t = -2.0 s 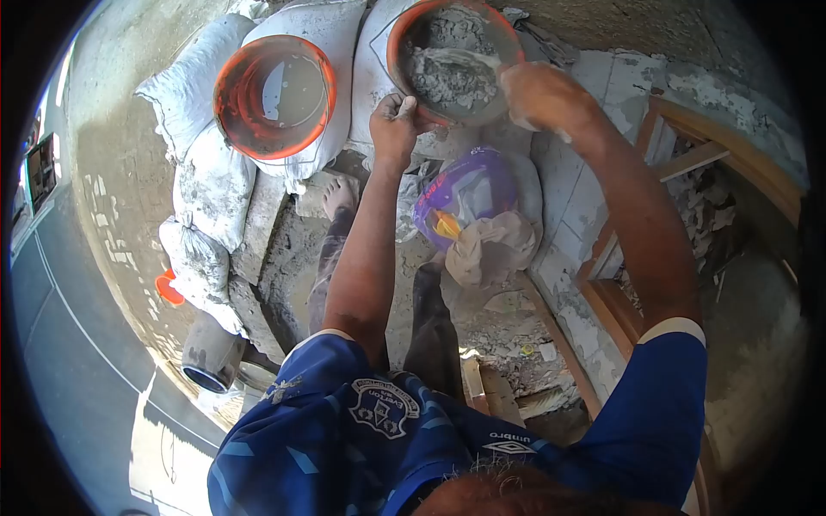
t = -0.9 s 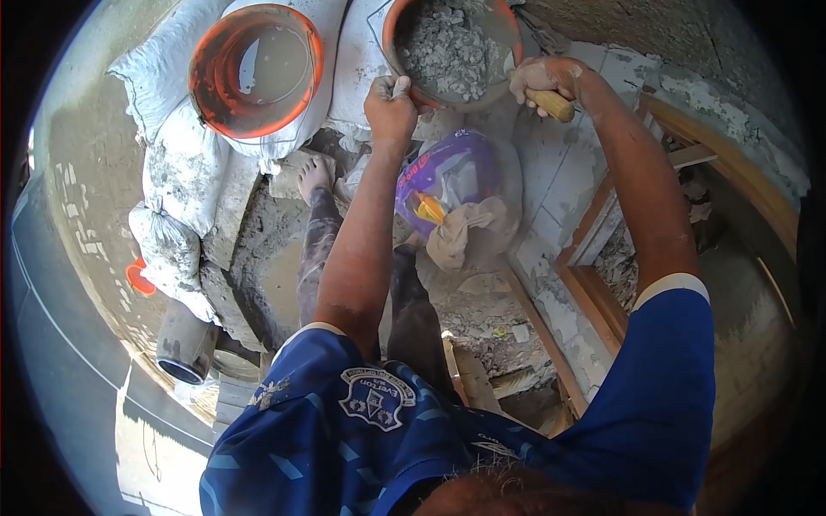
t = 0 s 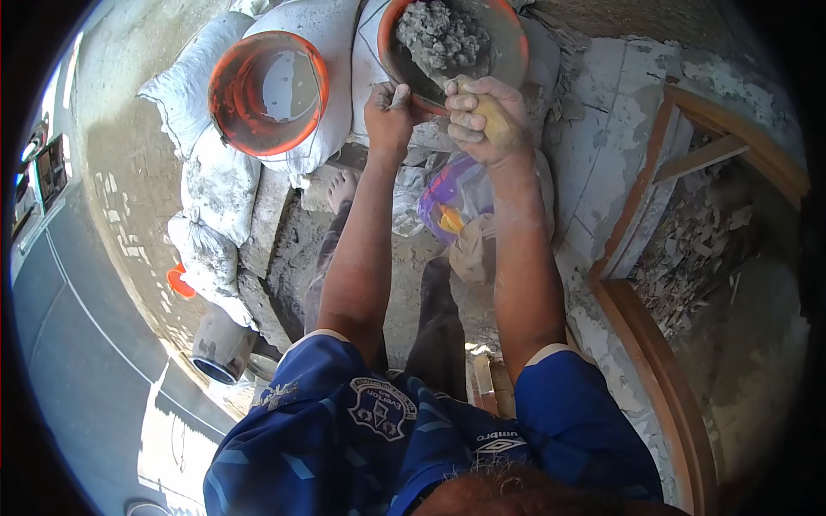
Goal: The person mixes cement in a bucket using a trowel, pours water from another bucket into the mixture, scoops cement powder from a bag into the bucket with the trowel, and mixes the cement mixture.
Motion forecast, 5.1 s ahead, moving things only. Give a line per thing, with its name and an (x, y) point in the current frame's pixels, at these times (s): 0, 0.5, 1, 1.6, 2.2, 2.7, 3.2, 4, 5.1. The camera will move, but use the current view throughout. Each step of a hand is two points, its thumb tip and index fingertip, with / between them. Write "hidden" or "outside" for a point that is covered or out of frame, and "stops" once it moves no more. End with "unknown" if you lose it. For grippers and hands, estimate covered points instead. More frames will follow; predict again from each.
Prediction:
wooden-handled trowel: (457, 90) (476, 53) (504, 53) (495, 6) (444, 22) (510, 28) (519, 63) (435, 91) (486, 54)
right hand: (477, 83)/(464, 87) (495, 85)/(499, 76) (524, 82)/(531, 84) (520, 44)/(518, 41) (477, 55)/(480, 56) (542, 67)/(544, 61) (528, 74)/(528, 70) (446, 107)/(433, 102) (486, 90)/(489, 85)

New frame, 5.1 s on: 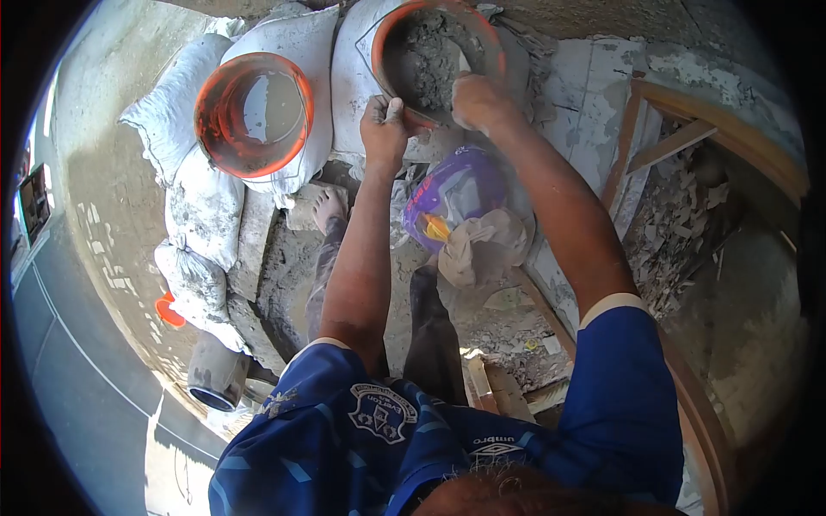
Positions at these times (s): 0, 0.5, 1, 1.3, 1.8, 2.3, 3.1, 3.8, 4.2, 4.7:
wooden-handled trowel: (463, 67) (441, 61) (439, 50) (469, 16) (483, 101) (427, 104) (493, 88) (445, 76) (450, 51) (480, 26)
right hand: (465, 101)/(467, 96) (446, 96)/(448, 93) (460, 77)/(459, 77) (493, 39)/(491, 44) (503, 128)/(503, 123) (437, 125)/(431, 122) (506, 133)/(506, 131) (445, 115)/(450, 113) (464, 87)/(465, 74) (506, 51)/(503, 42)

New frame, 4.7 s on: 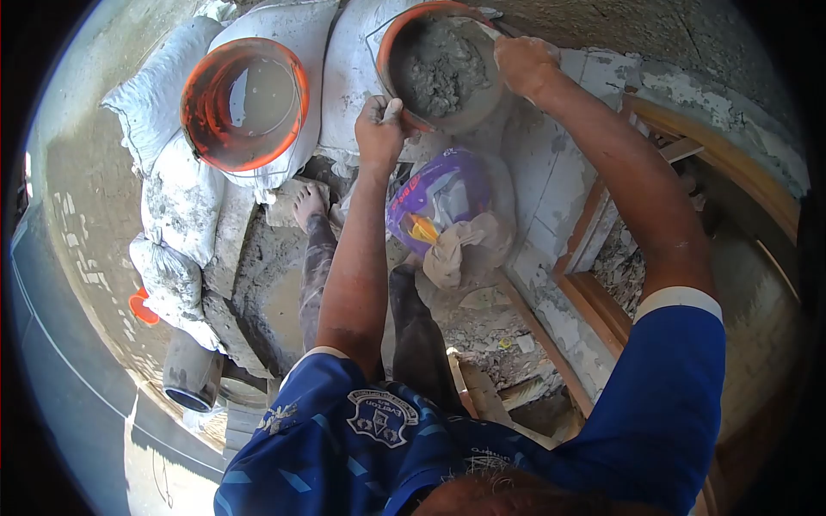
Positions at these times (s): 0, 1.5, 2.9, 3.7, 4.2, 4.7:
wooden-handled trowel: (490, 32) (464, 96) (476, 35) (464, 122) (461, 105) (484, 90)
right hand: (513, 61)/(510, 50) (472, 141)/(472, 135) (500, 63)/(499, 59) (478, 147)/(473, 142) (474, 124)/(465, 118) (497, 132)/(489, 128)

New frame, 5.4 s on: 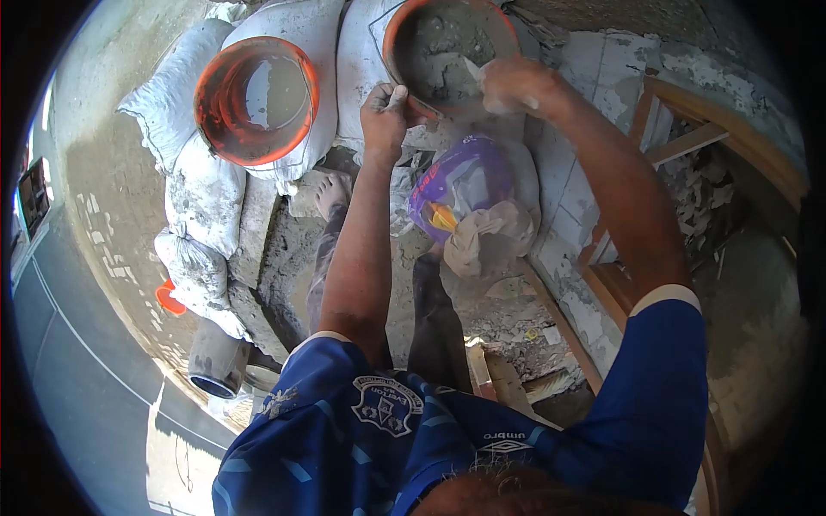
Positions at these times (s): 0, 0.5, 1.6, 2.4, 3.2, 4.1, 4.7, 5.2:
orange bucket of cement mix: (450, 54) (453, 53) (452, 57) (468, 54) (456, 55) (442, 58) stops
wooden-handled trowel: (474, 71) (509, 44) (501, 95) (507, 91) (522, 64) (480, 48) (480, 67) (529, 40)
left hand: (403, 88)/(412, 93) (405, 86)/(414, 90) (406, 89)/(411, 95) (421, 79)/(427, 87) (409, 76)/(416, 83) (403, 78)/(403, 86) (396, 77)/(396, 87) (405, 79)/(408, 87)
right hand: (504, 106)/(504, 102) (547, 78)/(548, 75) (526, 125)/(526, 123) (509, 127)/(511, 112) (529, 106)/(526, 96) (497, 97)/(494, 88) (510, 107)/(513, 97) (546, 80)/(550, 78)

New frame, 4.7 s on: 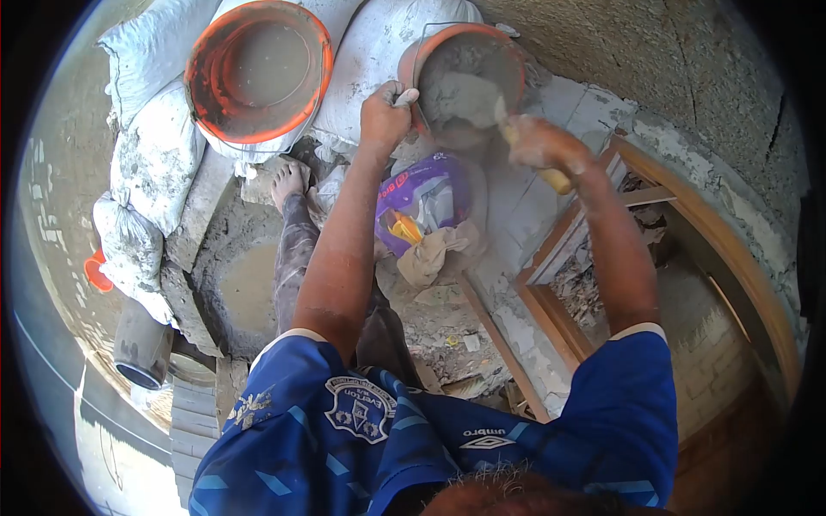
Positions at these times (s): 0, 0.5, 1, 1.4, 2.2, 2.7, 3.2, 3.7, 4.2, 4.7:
orange bucket of cement mix: (465, 81) (466, 86) (469, 91) (468, 89) (468, 83) (469, 88) (470, 87) (471, 99) (480, 90) (476, 90)
wooden-handled trowel: (499, 110) (549, 100) (529, 95) (510, 118) (477, 113) (500, 98) (474, 101) (512, 121) (458, 122) (505, 145)
left hand: (414, 92)/(409, 101) (425, 98)/(423, 105) (417, 103)/(415, 110) (421, 99)/(419, 108) (417, 91)/(412, 99) (426, 91)/(421, 99) (419, 91)/(416, 98) (421, 97)/(420, 102) (424, 95)/(426, 104) (418, 92)/(419, 99)
right hand: (517, 154)/(517, 143) (552, 139)/(552, 136) (535, 147)/(537, 145) (498, 165)/(494, 148) (500, 145)/(496, 132) (503, 149)/(504, 143) (499, 130)/(497, 126) (523, 152)/(521, 149) (472, 139)/(461, 132) (496, 182)/(505, 164)

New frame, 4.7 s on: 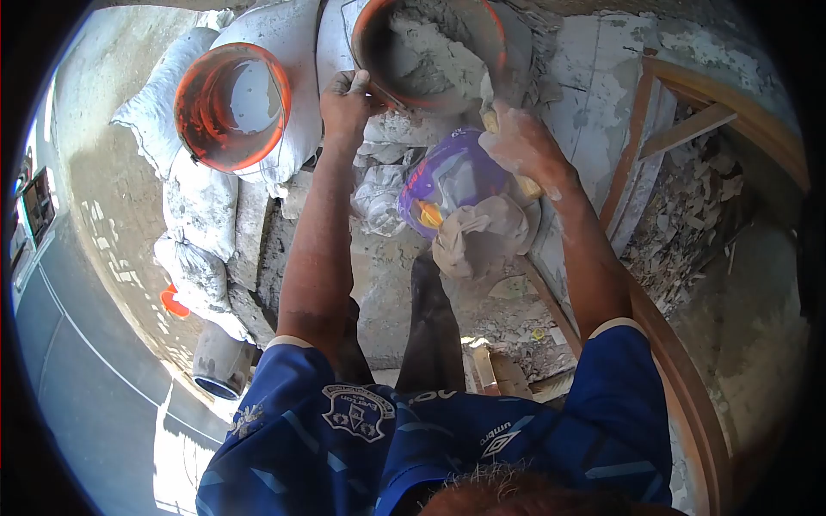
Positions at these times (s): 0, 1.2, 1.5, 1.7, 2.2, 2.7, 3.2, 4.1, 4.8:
orange bucket of cement mix: (429, 43) (422, 68) (400, 74) (425, 58) (417, 57) (424, 59) (422, 58) (424, 61) (419, 55)
wooden-handled trowel: (485, 90) (548, 123) (498, 97) (546, 132) (539, 115) (526, 110) (539, 101) (496, 94) (579, 126)
left hand: (363, 69)/(372, 75) (355, 58)/(356, 64) (346, 55)/(344, 60) (354, 52)/(356, 62) (349, 54)/(351, 60) (357, 49)/(356, 54) (352, 55)/(354, 61) (359, 58)/(357, 65) (347, 55)/(351, 63)
right hand: (487, 136)/(497, 113) (546, 149)/(553, 143) (502, 121)/(508, 113) (552, 163)/(556, 153) (540, 145)/(544, 129) (534, 128)/(537, 138) (533, 120)/(547, 105) (516, 115)/(516, 106) (568, 166)/(587, 155)

